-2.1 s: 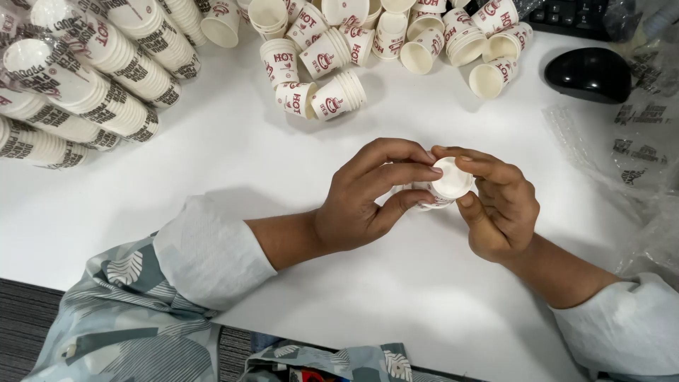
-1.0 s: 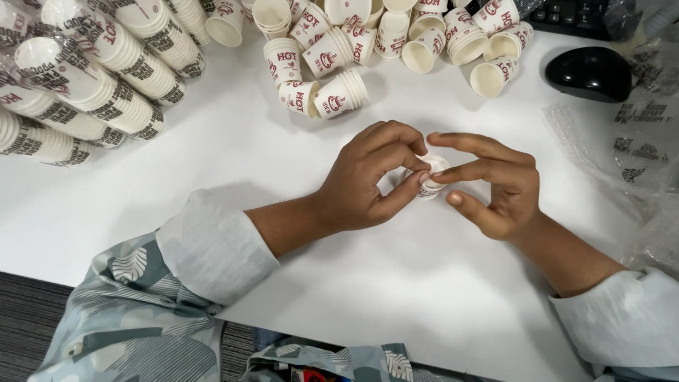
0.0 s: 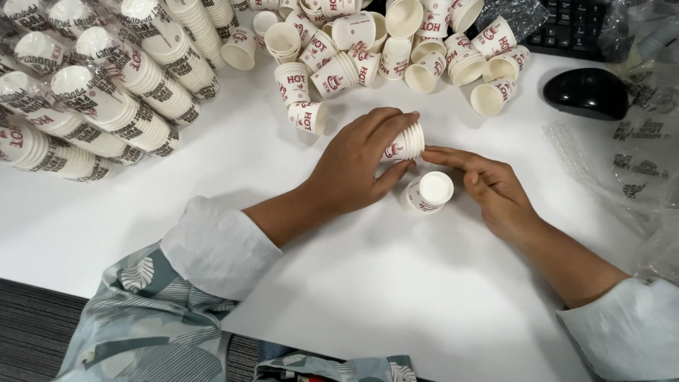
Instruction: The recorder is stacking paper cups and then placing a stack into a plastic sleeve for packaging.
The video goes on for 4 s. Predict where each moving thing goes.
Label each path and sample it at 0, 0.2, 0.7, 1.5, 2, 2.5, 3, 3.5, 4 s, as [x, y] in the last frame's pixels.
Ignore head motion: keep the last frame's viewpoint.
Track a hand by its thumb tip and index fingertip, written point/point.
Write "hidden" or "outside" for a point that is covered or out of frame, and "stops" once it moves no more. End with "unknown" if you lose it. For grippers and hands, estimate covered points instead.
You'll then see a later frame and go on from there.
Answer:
short stack of printed paper cups: [402, 143] [402, 144] [386, 142] [376, 121] [360, 92] stops
white paper cup with red print: hidden hidden [426, 138] [468, 126] [450, 157] [478, 118] [467, 134] [446, 164] [432, 195]
white paper cup with red print: hidden hidden [419, 138] [460, 126] [435, 160] [397, 120] [407, 108] [417, 95] [417, 95]
left hand: [409, 167]/[417, 116] [410, 168]/[413, 118] [403, 161]/[405, 112] [384, 148]/[369, 80] [420, 189]/[432, 149] [399, 140]/[414, 114] [375, 114]/[413, 103] [420, 195]/[439, 165] [430, 228]/[415, 185]
right hand: [472, 175]/[431, 161] [472, 181]/[432, 164] [484, 166]/[449, 148] [487, 139]/[492, 129] [460, 179]/[470, 177] [504, 129]/[507, 110] [496, 138]/[498, 124] [464, 183]/[477, 151] [434, 219]/[454, 173]

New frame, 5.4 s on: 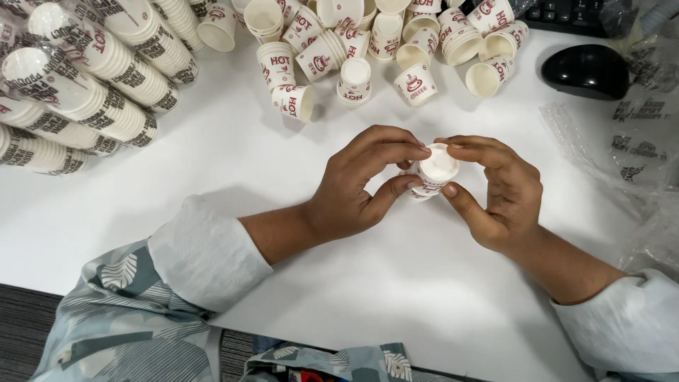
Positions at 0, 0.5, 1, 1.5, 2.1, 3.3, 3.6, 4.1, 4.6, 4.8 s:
white paper cup with red print: [416, 85] [416, 85] [416, 99] [449, 114] [465, 172] [445, 178] [437, 177] [430, 174] [417, 179] [417, 179]
left hand: [417, 180]/[424, 153] [402, 191]/[424, 161] [406, 133]/[409, 85] [394, 158]/[420, 110] [413, 251]/[439, 171] [419, 187]/[440, 162] [418, 188]/[434, 171] [422, 201]/[422, 170] [410, 162]/[385, 95] [383, 124]/[348, 63]
right hand: [444, 184]/[454, 152] [446, 195]/[443, 158] [435, 134]/[437, 95] [453, 144]/[469, 96] [481, 186]/[492, 144] [448, 197]/[469, 164] [442, 193]/[458, 171] [429, 202]/[440, 145] [432, 229]/[421, 139] [454, 172]/[430, 132]

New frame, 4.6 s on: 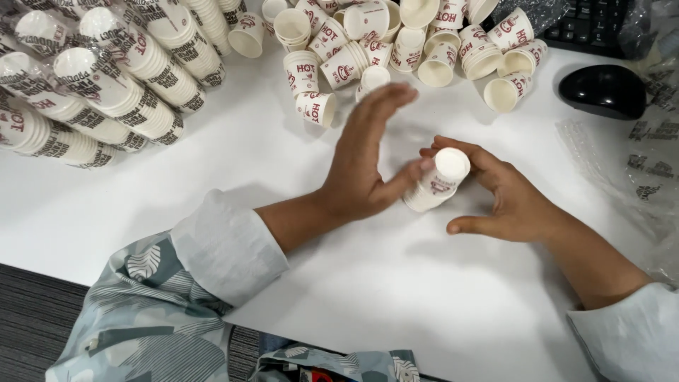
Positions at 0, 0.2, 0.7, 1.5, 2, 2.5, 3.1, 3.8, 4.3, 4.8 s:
short stack of printed paper cups: [373, 83] [373, 83] [373, 83] [391, 108] [413, 134] [407, 116] [400, 104] [413, 88] stops
white paper cup with red print: hidden hidden hidden hidden [415, 129] [466, 99] [457, 110] [481, 43] stops
left hand: [428, 163]/[407, 97] [402, 127]/[371, 66] [415, 161]/[417, 97] [394, 128]/[398, 89] [405, 162]/[421, 87] [405, 141]/[405, 75] [402, 126]/[404, 107] [377, 371]/[412, 341] unknown
right hand: [446, 231]/[438, 142] [471, 175]/[447, 136] [438, 203]/[438, 152] [469, 175]/[452, 130] [433, 176]/[400, 151] [470, 150]/[461, 112] [461, 149]/[448, 128] unknown

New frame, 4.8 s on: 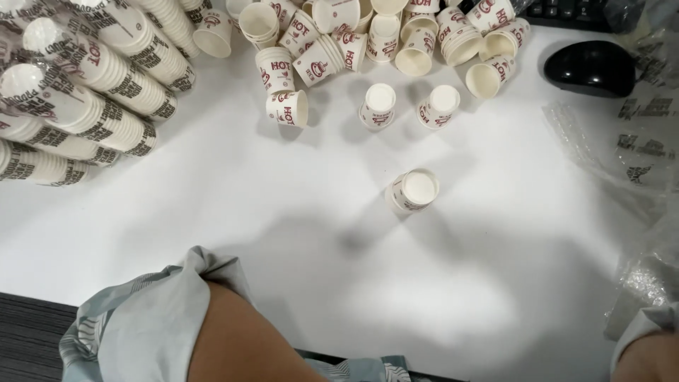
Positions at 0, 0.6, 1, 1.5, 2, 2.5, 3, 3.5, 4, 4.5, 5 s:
white paper cup with red print: [439, 106] [430, 142] [462, 171] [461, 219] [426, 244] [431, 233] [443, 227] [453, 219] [453, 211] [443, 221] [436, 222]
left hand: outside/[380, 361] [377, 189]/[404, 156] [373, 245]/[412, 175] [385, 332]/[439, 236] [405, 298]/[432, 230] [422, 243]/[426, 225] [419, 235]/[435, 231] [434, 249]/[422, 194] [432, 252]/[427, 175] [414, 236]/[426, 197] [409, 234]/[429, 204]
right hand: [625, 228]/[648, 204] [416, 169]/[439, 111] [462, 185]/[474, 128] [484, 219]/[481, 154] [462, 230]/[480, 169] [453, 237]/[462, 210] [471, 222]/[475, 206] [449, 241]/[471, 197] [462, 229]/[475, 190] [461, 233]/[460, 192] [457, 230]/[458, 206]

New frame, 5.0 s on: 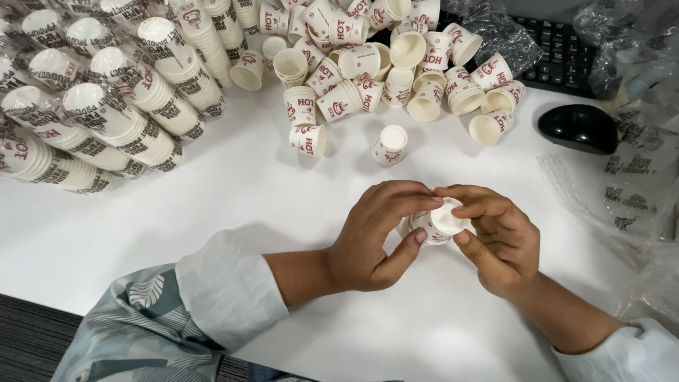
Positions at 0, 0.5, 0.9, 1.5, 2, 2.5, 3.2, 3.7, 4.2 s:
short stack of printed paper cups: [389, 145] [389, 145] [399, 156] [408, 181] [396, 156] stops
white paper cup with red print: hidden hidden hidden [419, 170] [478, 169] [479, 206] [457, 220] [446, 225] [435, 222]
left hand: [418, 230]/[438, 201] [398, 222]/[424, 206] [404, 187]/[390, 125] [409, 201]/[407, 141] [396, 168]/[387, 131] [437, 288]/[459, 226] [430, 241]/[445, 226] [429, 243]/[441, 225] [430, 246]/[430, 228]
right hand: [459, 232]/[461, 209] [464, 232]/[449, 217] [474, 192]/[428, 177] [473, 198]/[405, 188] [526, 211]/[487, 176] [472, 234]/[504, 207] [468, 234]/[484, 203] [458, 236]/[464, 209] [447, 243]/[448, 224]

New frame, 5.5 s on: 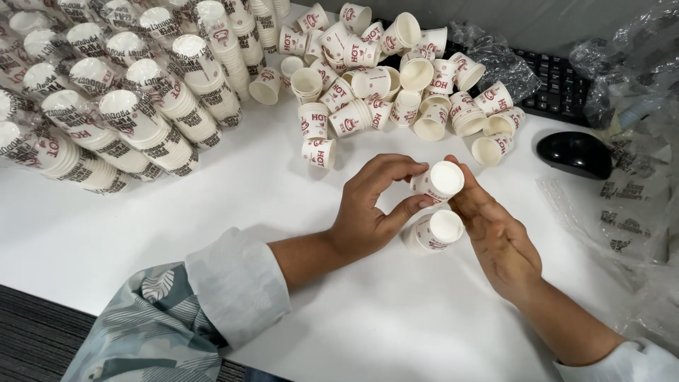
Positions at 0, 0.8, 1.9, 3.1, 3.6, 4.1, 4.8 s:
short stack of printed paper cups: [438, 183] [454, 218] [445, 226] [428, 239] [428, 239] [428, 239] hidden
white paper cup with red print: [319, 153] [319, 153] [319, 153] [364, 195] [383, 222] [417, 283] [442, 243]
left hand: [429, 204]/[425, 168] [443, 243]/[444, 198] [438, 255]/[438, 210] [367, 187]/[363, 166] [384, 213]/[367, 206] [419, 297]/[409, 277] [422, 278]/[429, 242]
right hand: [504, 225]/[457, 171] [467, 234]/[477, 201] [446, 249]/[456, 216] [507, 233]/[435, 187] [439, 293]/[426, 241] [421, 290]/[451, 241] [452, 253]/[461, 223]

